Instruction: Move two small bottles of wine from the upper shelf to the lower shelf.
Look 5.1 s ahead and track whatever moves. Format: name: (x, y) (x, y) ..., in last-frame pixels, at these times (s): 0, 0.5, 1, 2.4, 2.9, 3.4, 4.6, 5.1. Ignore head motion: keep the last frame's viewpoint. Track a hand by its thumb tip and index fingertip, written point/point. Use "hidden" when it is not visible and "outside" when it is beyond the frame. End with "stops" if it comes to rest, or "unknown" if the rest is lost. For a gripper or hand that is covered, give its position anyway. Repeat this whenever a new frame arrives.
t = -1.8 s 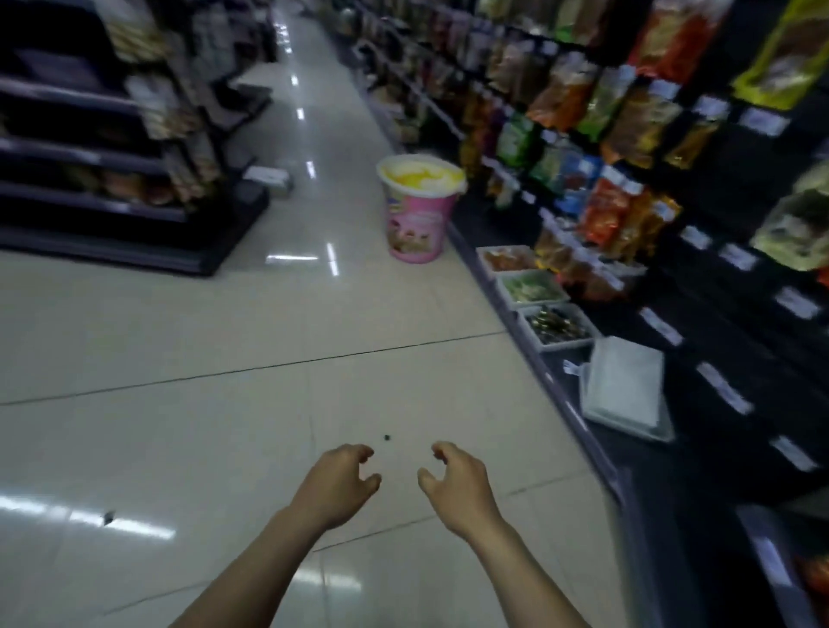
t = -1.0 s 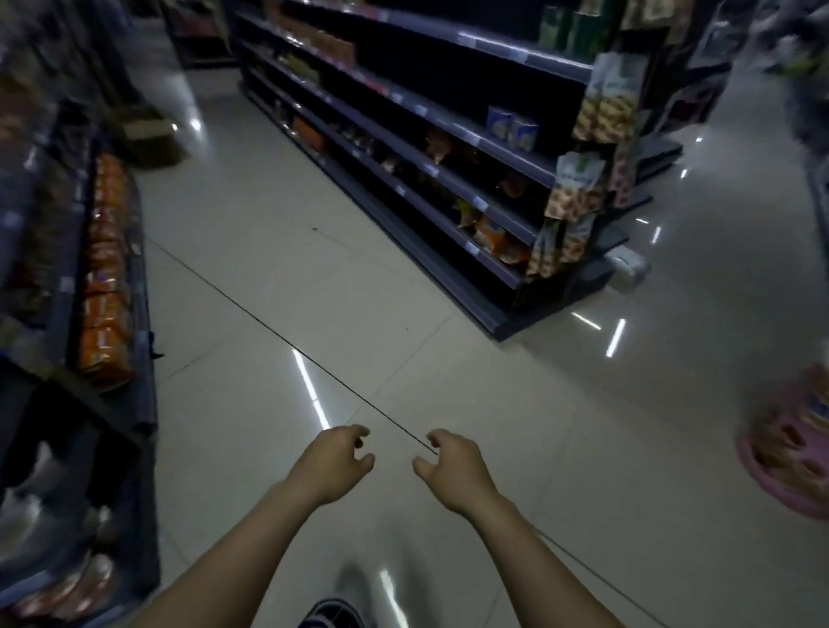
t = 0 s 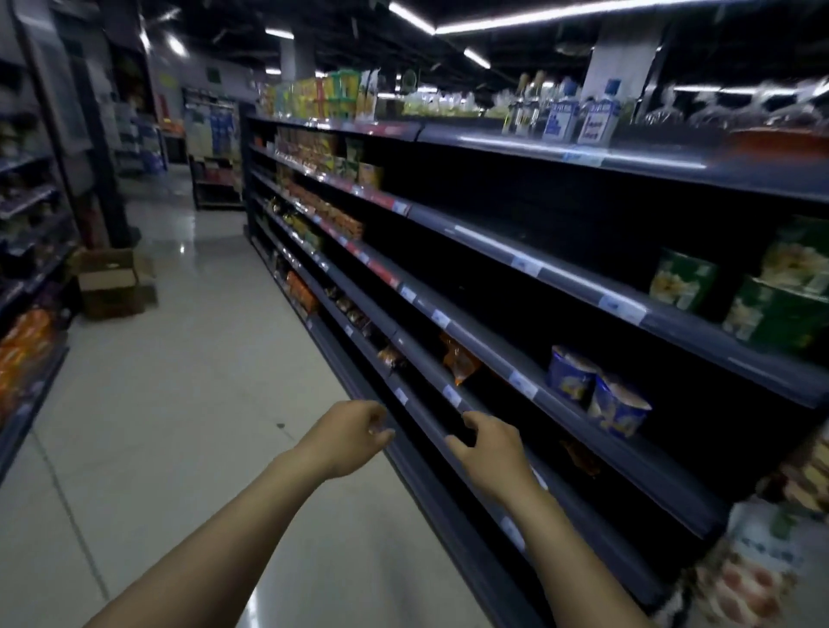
small clear bottle with gold cap: (513, 106) (513, 106) (513, 106) (547, 103) (626, 355) hidden hidden hidden
small clear bottle with gold cap: (530, 106) (530, 106) (530, 106) (557, 105) (585, 390) hidden hidden hidden
left hand: (392, 431)/(386, 423) (431, 228)/(430, 219) (469, 134)/(470, 127) (534, 120)/(550, 113) (578, 386)/(633, 373) unknown
right hand: (447, 437)/(461, 421) (472, 233)/(487, 224) (498, 139)/(514, 129) (547, 127)/(560, 107) (585, 429)/(597, 392) unknown

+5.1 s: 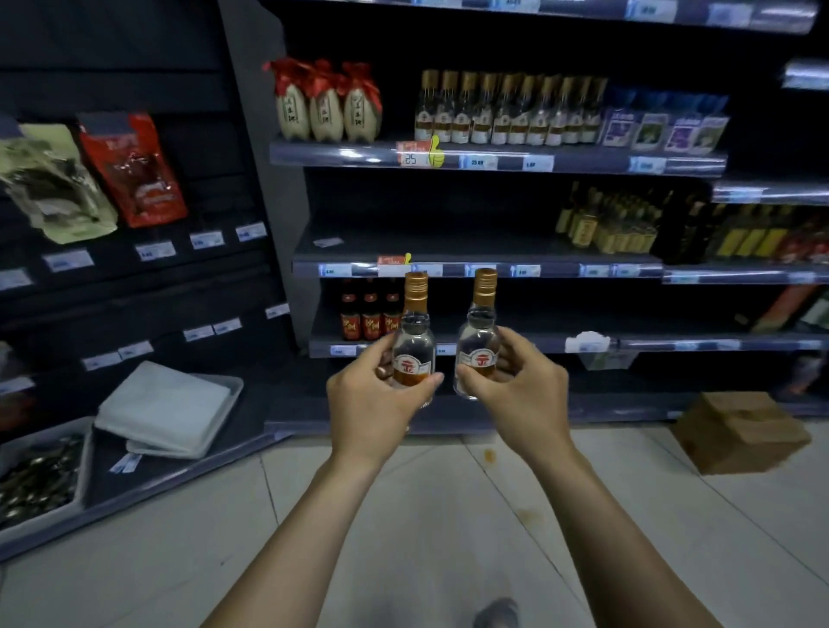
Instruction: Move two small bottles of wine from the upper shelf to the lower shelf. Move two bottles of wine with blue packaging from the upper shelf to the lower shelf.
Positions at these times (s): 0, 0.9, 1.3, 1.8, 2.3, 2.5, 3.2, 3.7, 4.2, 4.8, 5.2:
small clear bottle with gold cap: (413, 342) (532, 143) (571, 106) (592, 109) (595, 112) (592, 113) (599, 110) hidden hidden hidden hidden
small clear bottle with gold cap: (478, 338) (553, 147) (595, 111) (612, 114) (605, 120) (603, 118) (616, 108) hidden hidden hidden hidden
left hand: (444, 378)/(410, 328) (542, 165)/(527, 144) (580, 126)/(563, 114) (599, 128)/(577, 122) (591, 139)/(575, 126) (587, 140)/(575, 134) (575, 151)/(563, 146) (530, 397)/(504, 405) outside unknown
right hand: (455, 370)/(473, 332) (538, 171)/(550, 144) (580, 132)/(592, 113) (595, 136)/(612, 110) (597, 140)/(607, 120) (593, 138)/(603, 129) (600, 140)/(604, 127) (527, 378)/(512, 374) outside unknown

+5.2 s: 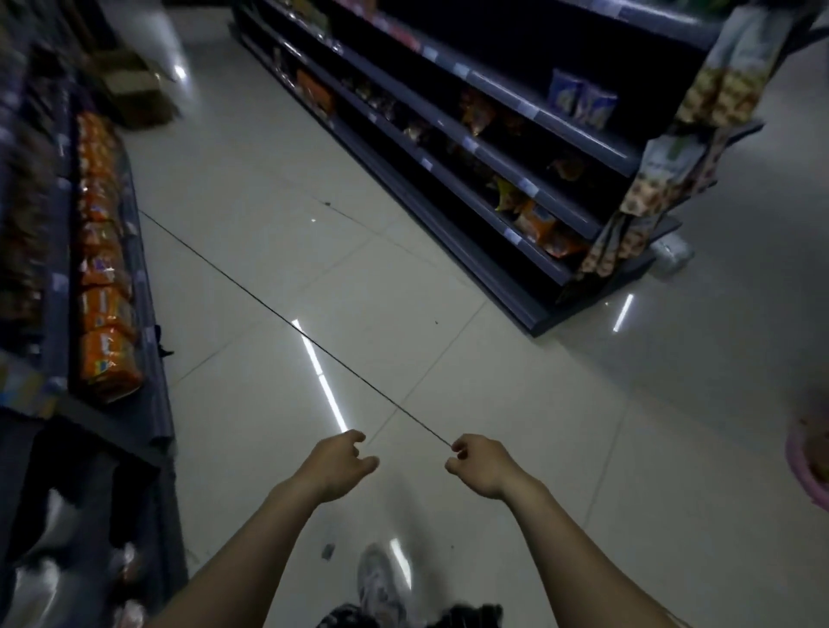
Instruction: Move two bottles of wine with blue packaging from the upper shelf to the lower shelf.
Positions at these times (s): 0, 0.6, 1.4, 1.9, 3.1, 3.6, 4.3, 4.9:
blue-capped flat bottle with blue and white label: hidden hidden outside outside outside outside outside (530, 147)
blue-capped flat bottle with blue, white and orange label: hidden hidden outside outside outside outside outside (506, 205)
left hand: (379, 460)/(361, 438) (394, 219)/(384, 219) (416, 22)/(414, 25) outside outside outside outside (550, 96)/(548, 102)
right hand: (448, 465)/(455, 452) (440, 220)/(445, 223) (440, 24)/(445, 28) outside outside outside outside (532, 136)/(525, 143)

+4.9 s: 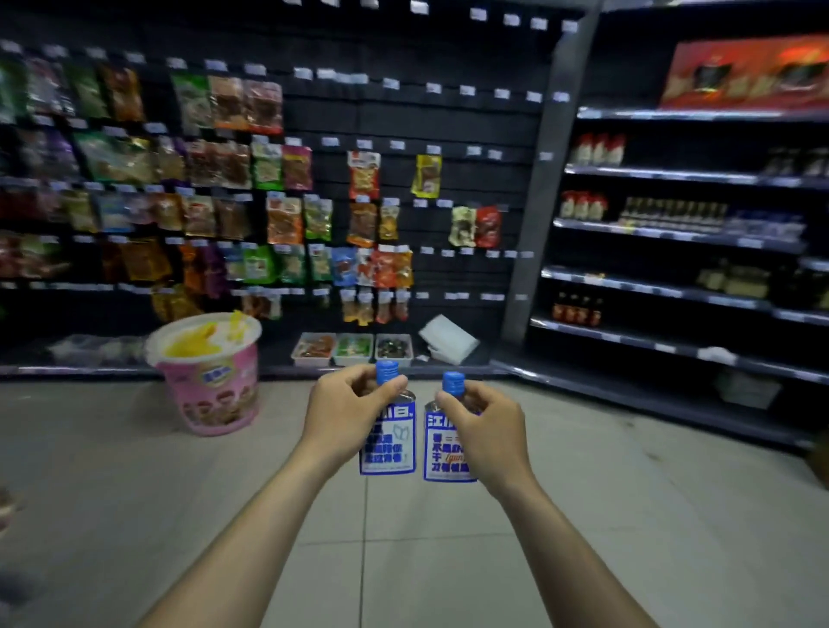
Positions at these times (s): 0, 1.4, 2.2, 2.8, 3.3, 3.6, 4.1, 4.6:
blue-capped flat bottle with blue and white label: (389, 426) (681, 272) (735, 240) (743, 223) stops
blue-capped flat bottle with blue, white and orange label: (449, 435) (702, 280) (745, 249) (756, 229) (747, 231) stops
left hand: (404, 379)/(398, 385) (691, 256)/(689, 255) (744, 228)/(745, 226) (751, 212)/(750, 213) (745, 215)/(739, 215) (749, 224)/(731, 214) (744, 231)/(727, 219) (750, 230)/(734, 217)
right hand: (438, 393)/(442, 399) (703, 259)/(704, 260) (748, 234)/(750, 234) (761, 215)/(762, 216) (753, 217)/(757, 220) (752, 221)/(761, 212) (752, 232)/(760, 230) (758, 232)/(765, 230)

